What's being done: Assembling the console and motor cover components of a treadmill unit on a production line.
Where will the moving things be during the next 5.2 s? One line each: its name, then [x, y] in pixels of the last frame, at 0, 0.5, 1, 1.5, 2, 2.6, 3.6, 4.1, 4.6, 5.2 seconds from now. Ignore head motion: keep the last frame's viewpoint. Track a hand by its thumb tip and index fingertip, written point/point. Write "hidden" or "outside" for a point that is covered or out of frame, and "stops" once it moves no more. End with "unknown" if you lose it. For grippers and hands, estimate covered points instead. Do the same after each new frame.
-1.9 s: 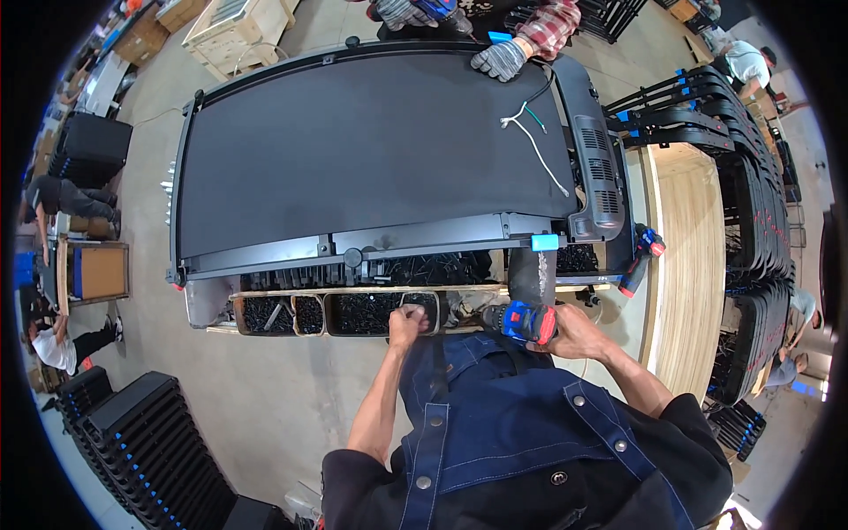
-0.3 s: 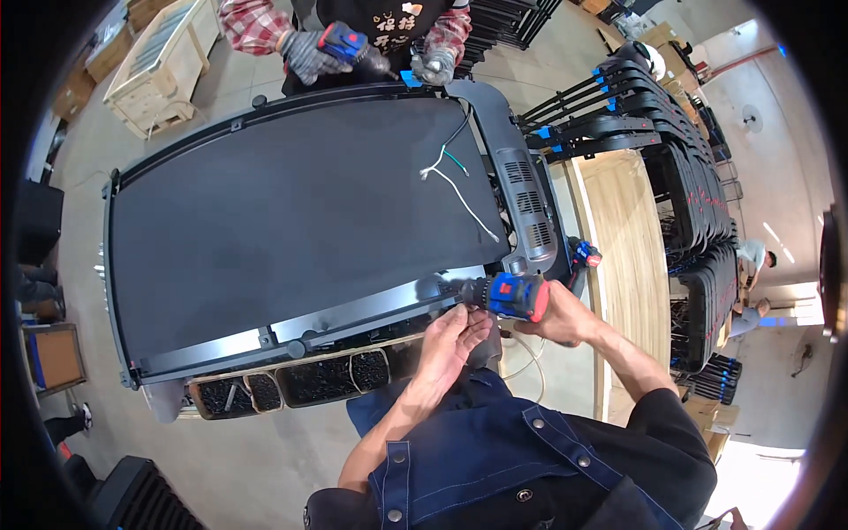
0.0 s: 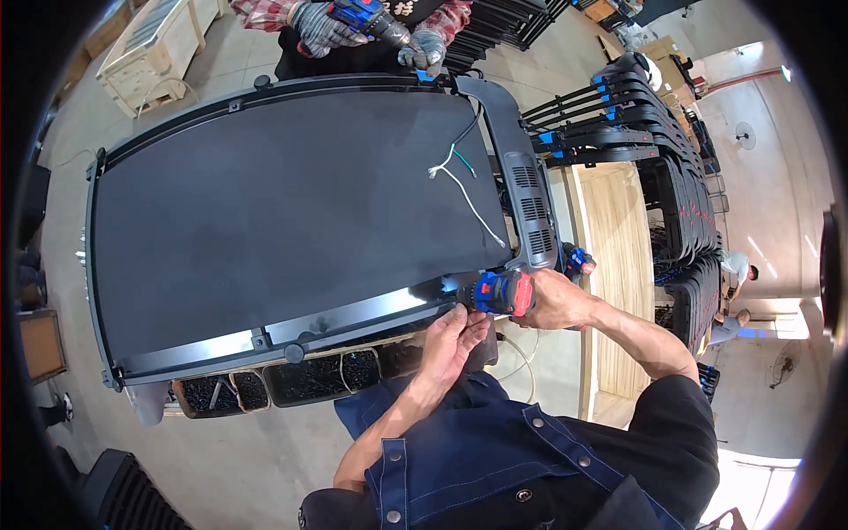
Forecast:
blue and red cordless drill: [498, 293] [485, 299] [499, 367] [421, 356] hidden hidden hidden hidden hidden hidden
black treadmill base with motor cover and wires: [325, 223] [325, 223] [325, 223] [295, 226] [293, 217] [254, 228] [129, 476] [72, 448] hidden hidden
left hand: [459, 307]/[475, 310] [463, 322]/[476, 324] [310, 378]/[305, 368] [270, 361]/[253, 343] [251, 349]/[250, 346] [236, 364]/[232, 362] unknown
right hand: [517, 319]/[514, 299] [520, 313]/[503, 289] [512, 382]/[496, 348] [418, 365]/[429, 349] [344, 314]/[334, 311] unknown

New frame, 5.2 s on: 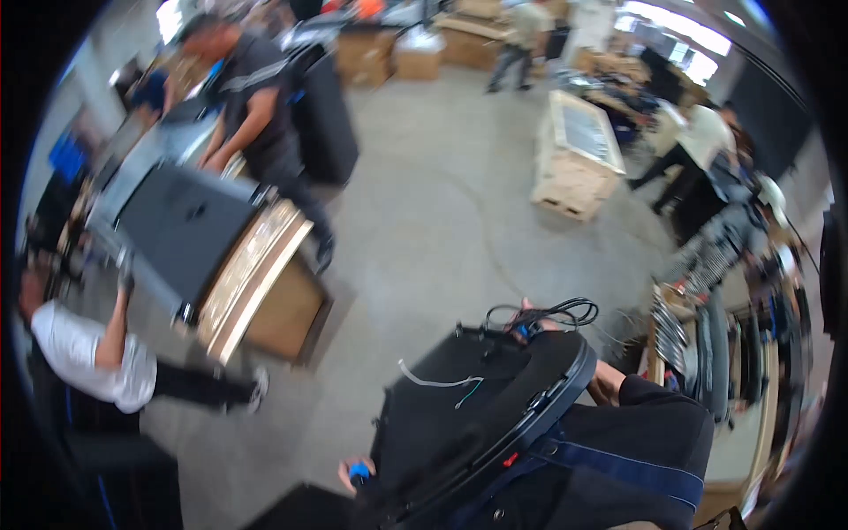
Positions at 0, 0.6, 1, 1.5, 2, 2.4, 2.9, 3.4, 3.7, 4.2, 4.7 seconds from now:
black treadmill base with motor cover and wires: [470, 411] [337, 328] [323, 336] stops
flat black metal bar: hidden hidden hidden hidden hidden hidden hidden hidden [707, 371] [721, 393] [730, 437]
left hand: [338, 471]/[357, 468] [281, 398]/[288, 394] [332, 346]/[341, 348] [533, 377]/[535, 378] unknown
right hand: [519, 303]/[505, 329] [338, 253]/[337, 259] [418, 344]/[426, 352] [524, 493]/[518, 496] outside outside [688, 448]/[684, 450] [696, 396]/[699, 390] [710, 383]/[706, 387] [722, 414]/[717, 418] [735, 462]/[730, 469]

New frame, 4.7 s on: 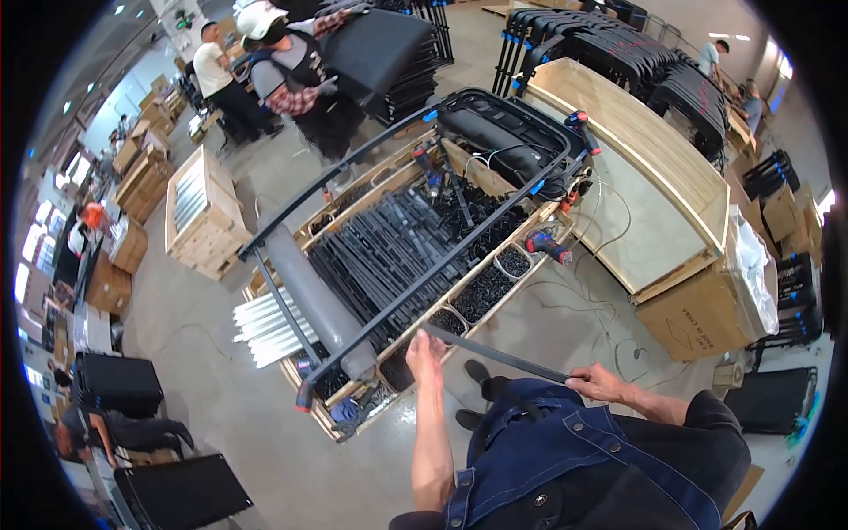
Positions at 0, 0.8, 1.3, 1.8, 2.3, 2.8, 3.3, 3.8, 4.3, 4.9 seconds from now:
flat black metal bar: [501, 355] [457, 239] [403, 210] [407, 233] [416, 238] hidden hidden hidden hidden hidden
treadmill deck board with black belt: [378, 56] [378, 56] [374, 189] [382, 205] [387, 206] [403, 215] [397, 231] [399, 234] [416, 228] [402, 238]
left hand: [419, 332]/[427, 331] [388, 237]/[370, 228] [408, 269]/[405, 272] [310, 239]/[316, 235] [295, 243]/[304, 243] [345, 319]/[349, 322] [346, 343]/[353, 345] [354, 359]/[360, 343] [352, 363]/[353, 346] [405, 346]/[414, 344]
right hand: [568, 382]/[574, 389] [565, 265]/[550, 270] [417, 225]/[413, 215] [414, 240]/[408, 227] [432, 222]/[425, 203] [535, 129]/[534, 141] [542, 165]/[546, 176] [550, 180]/[549, 177] [552, 179]/[558, 175] [589, 174]/[590, 174]

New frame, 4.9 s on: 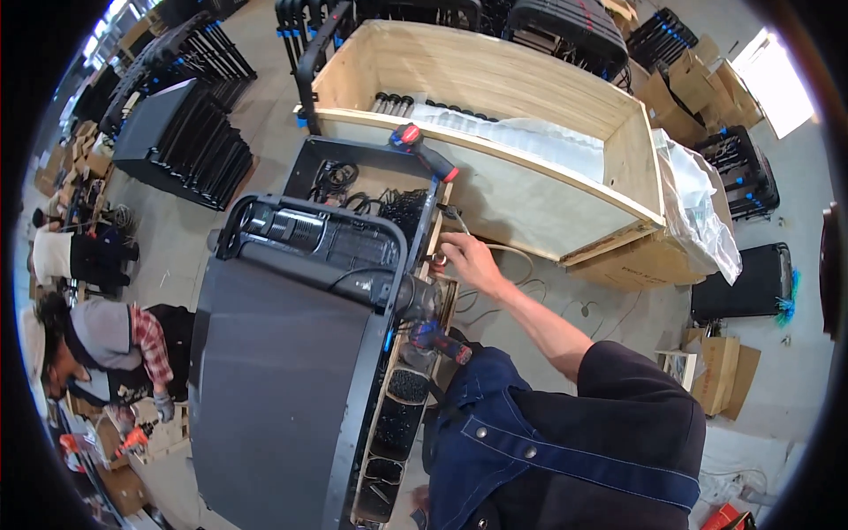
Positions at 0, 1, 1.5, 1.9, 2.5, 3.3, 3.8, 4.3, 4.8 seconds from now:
black pneumatic screwdriver with air hose: hidden [512, 173] [582, 267] [406, 411] [372, 428] [393, 383] [426, 377] [435, 417] [438, 420]
left hand: [362, 502]/[367, 492] [402, 498]/[405, 496] [376, 482]/[370, 483] [381, 489]/[379, 480] [380, 503]/[378, 492] [389, 517]/[397, 512] [349, 522]/[351, 522] [381, 486]/[374, 483] [381, 501]/[376, 496]
right hand: [449, 248]/[451, 236] [496, 181]/[497, 170] [581, 277]/[554, 264] [370, 461]/[353, 427] [337, 455]/[323, 433] [358, 429]/[346, 402] [384, 422]/[375, 397] [389, 467]/[380, 440] [396, 469]/[386, 444]

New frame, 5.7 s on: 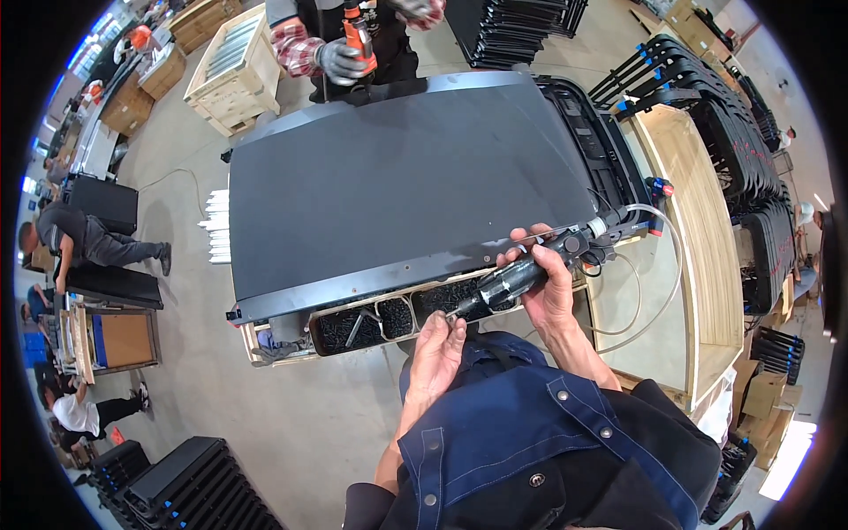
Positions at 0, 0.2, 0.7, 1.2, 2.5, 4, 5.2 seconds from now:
black pneumatic screwdriver with air hose: [533, 272] [537, 270] [512, 253] [481, 247] [421, 253] stops
L-shaped metal socket wrench: [358, 326] [358, 326] [358, 326] [358, 326] [365, 323] [440, 392] [438, 349]
left hand: [437, 321]/[441, 316] [438, 315]/[443, 313] [421, 285]/[424, 284] [411, 273]/[417, 268] [357, 317]/[354, 313] [409, 355]/[410, 353] [425, 300]/[426, 304]
right hand: [539, 249]/[535, 228] [541, 250]/[539, 227] [496, 249]/[512, 214] [461, 237]/[483, 202] [428, 302]/[434, 286] [421, 331]/[409, 330] [458, 284]/[455, 261]

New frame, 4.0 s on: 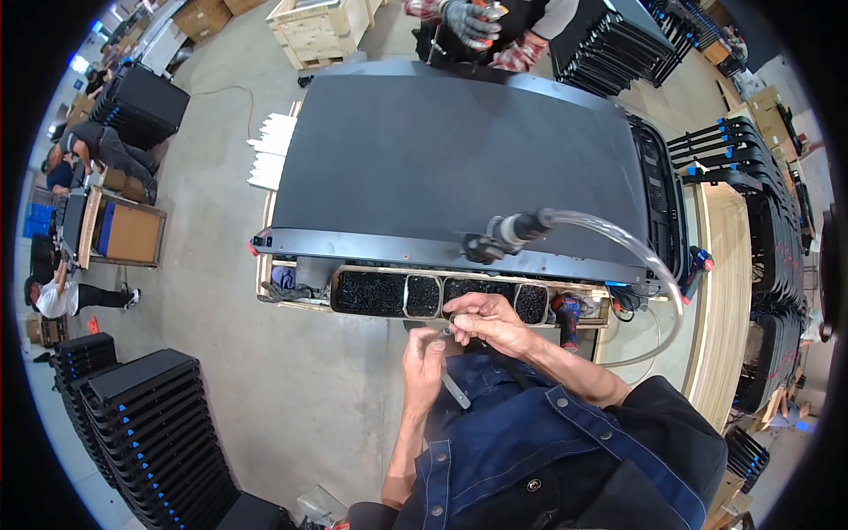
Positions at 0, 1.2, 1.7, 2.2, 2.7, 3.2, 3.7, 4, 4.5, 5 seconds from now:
black pneumatic screwdriver with air hose: [504, 236] [503, 241] [445, 195] [440, 205] [436, 213] [436, 221] [434, 228] [439, 233] [451, 242] [442, 249]
L-shaped metal socket wrench: [452, 384] [457, 339] [462, 310] [467, 302] [484, 305] [488, 305] [482, 299] [488, 292] [468, 291] hidden
left hand: [440, 338]/[439, 337] [465, 288]/[463, 292] [474, 254]/[481, 250] [472, 249]/[476, 243] [481, 256]/[481, 244] [487, 261]/[486, 248] [469, 246]/[477, 245] [460, 241]/[473, 243] [472, 249]/[475, 244] [466, 242]/[464, 237]
right hand: [461, 318]/[448, 313] [513, 283]/[516, 260] [464, 256]/[474, 204] [467, 257]/[475, 225] [474, 253]/[483, 225] [471, 255]/[480, 226] [469, 260]/[471, 230] [468, 260]/[469, 224] [473, 261]/[470, 229] [464, 272]/[455, 229]

